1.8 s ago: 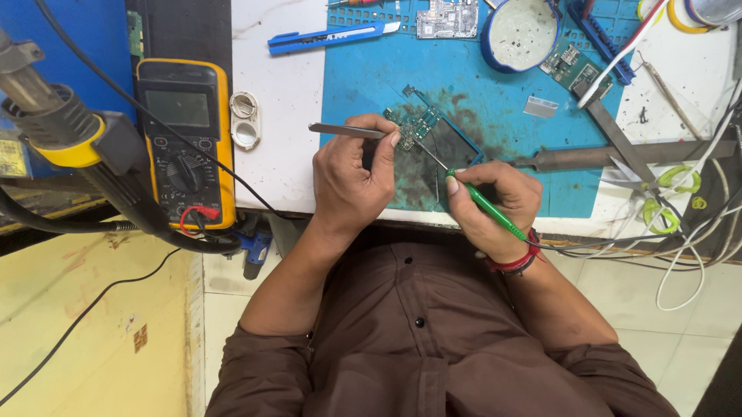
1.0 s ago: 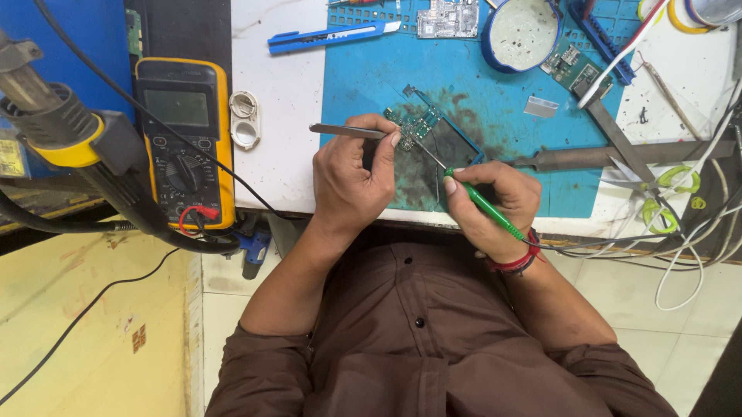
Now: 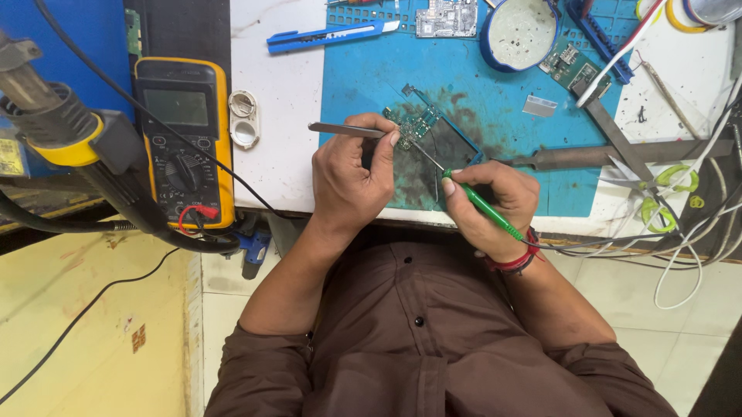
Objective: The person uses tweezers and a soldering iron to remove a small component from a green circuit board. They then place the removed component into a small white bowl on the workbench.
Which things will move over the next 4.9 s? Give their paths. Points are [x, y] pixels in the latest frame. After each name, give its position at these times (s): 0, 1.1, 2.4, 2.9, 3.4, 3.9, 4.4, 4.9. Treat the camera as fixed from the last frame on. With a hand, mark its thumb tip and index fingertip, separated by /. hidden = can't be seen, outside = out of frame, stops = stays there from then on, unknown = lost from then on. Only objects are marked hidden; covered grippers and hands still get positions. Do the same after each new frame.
metal tweezers: [351, 131] [352, 131] [352, 131] [342, 130] [331, 130] [331, 129] [347, 111] [366, 126]
green soldering iron: [472, 193] [472, 194] [472, 192] [491, 178] [484, 174] [459, 141] [498, 172] [484, 188]
green circuit board with long narrow arm: [416, 122] [417, 121] [417, 120] [415, 122] [416, 129] [414, 126] [435, 124] [434, 124]
left hand: [393, 133]/[390, 129] [393, 132]/[392, 129] [394, 132]/[391, 128] [391, 130]/[387, 125] [384, 128]/[377, 119] [386, 130]/[378, 119] [400, 120]/[394, 109] [410, 127]/[404, 121]
right hand: [450, 178]/[457, 175] [451, 178]/[457, 176] [450, 177]/[457, 175] [464, 172]/[467, 152] [454, 156]/[471, 142] [432, 146]/[437, 120] [486, 159]/[490, 144] [469, 176]/[479, 172]

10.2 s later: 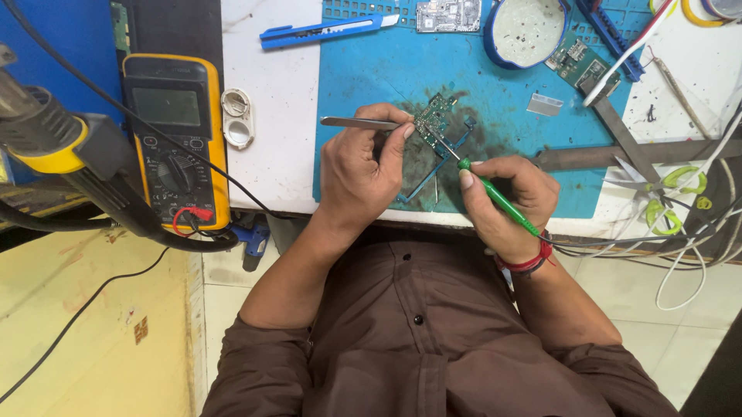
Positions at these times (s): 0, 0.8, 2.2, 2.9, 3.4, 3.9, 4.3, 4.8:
metal tweezers: [364, 124] [364, 124] [358, 121] [331, 121] [372, 129] stops
green soldering iron: [485, 184] [483, 184] [503, 176] [466, 137] [504, 180] [492, 182] stops
green circuit board with long narrow arm: [435, 123] [435, 123] [439, 123] [419, 141] [434, 138] stops
left hand: [408, 123]/[404, 118] [408, 124]/[405, 119] [404, 123]/[400, 114] [394, 122]/[385, 110] [415, 129]/[409, 126] stops
right hand: [468, 172]/[477, 169] [466, 173]/[475, 170] [479, 168]/[478, 150] [425, 169]/[449, 120] [489, 168]/[499, 161] [475, 171]/[486, 169] stops

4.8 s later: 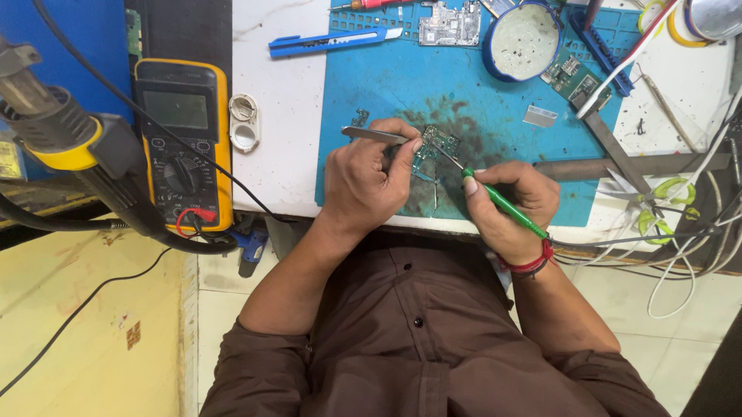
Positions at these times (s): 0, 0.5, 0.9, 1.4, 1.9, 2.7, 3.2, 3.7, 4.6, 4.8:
metal tweezers: [378, 136] [379, 135] [379, 135] [376, 133] [375, 134] [376, 133] [368, 132] [337, 134] [361, 128] [368, 127]
green soldering iron: [488, 189] [489, 188] [490, 188] [489, 189] [489, 191] [488, 188] [507, 172] [465, 151] [492, 145] [503, 180]
green circuit board with long narrow arm: [435, 146] [436, 145] [435, 146] [434, 144] [434, 144] [434, 144] [433, 144] [422, 158] [421, 142] [422, 140]
left hand: [416, 139]/[412, 137] [416, 139]/[411, 135] [416, 139]/[411, 136] [415, 137]/[410, 135] [415, 138]/[410, 135] [416, 137]/[411, 135] [410, 136]/[406, 132] [391, 132]/[383, 120] [407, 132]/[402, 123] [411, 131]/[406, 124]
right hand: [472, 179]/[481, 177] [472, 178]/[483, 177] [472, 178]/[481, 177] [471, 176]/[481, 176] [472, 178]/[481, 178] [472, 177]/[482, 176] [484, 170]/[484, 150] [439, 178]/[443, 137] [481, 160]/[501, 126] [488, 169]/[497, 163]

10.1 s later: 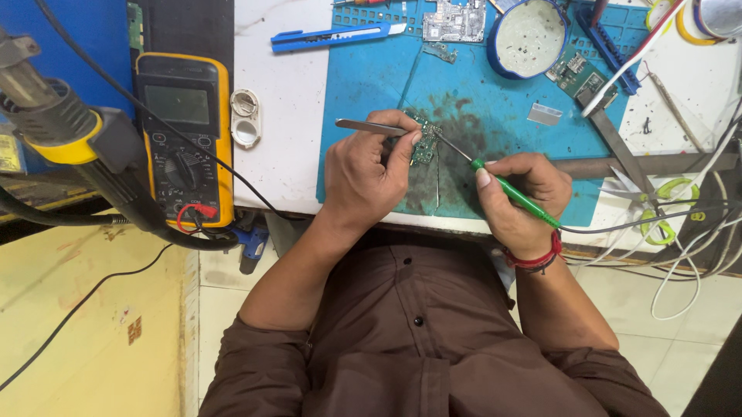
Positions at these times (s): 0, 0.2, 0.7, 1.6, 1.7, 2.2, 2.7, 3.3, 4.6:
metal tweezers: [376, 127] [375, 127] [374, 127] [367, 128] [361, 132] [421, 188] [408, 175] [405, 205] [380, 150]
green soldering iron: [499, 180] [498, 179] [497, 181] [527, 181] [539, 175] [535, 189] [536, 186] [531, 184] [563, 203]
left hand: [417, 131]/[411, 124] [416, 130]/[410, 125] [415, 130]/[410, 124] [416, 133]/[409, 122] [417, 140]/[409, 123] [451, 195]/[448, 180] [446, 171]/[443, 162] [428, 177]/[435, 169] [424, 143]/[416, 131]
right hand: [483, 171]/[493, 171] [484, 171]/[492, 171] [481, 171]/[490, 171] [520, 171]/[529, 163] [536, 174]/[548, 161] [527, 185]/[539, 174] [528, 182]/[540, 171] [520, 181]/[533, 170] [556, 189]/[565, 188]

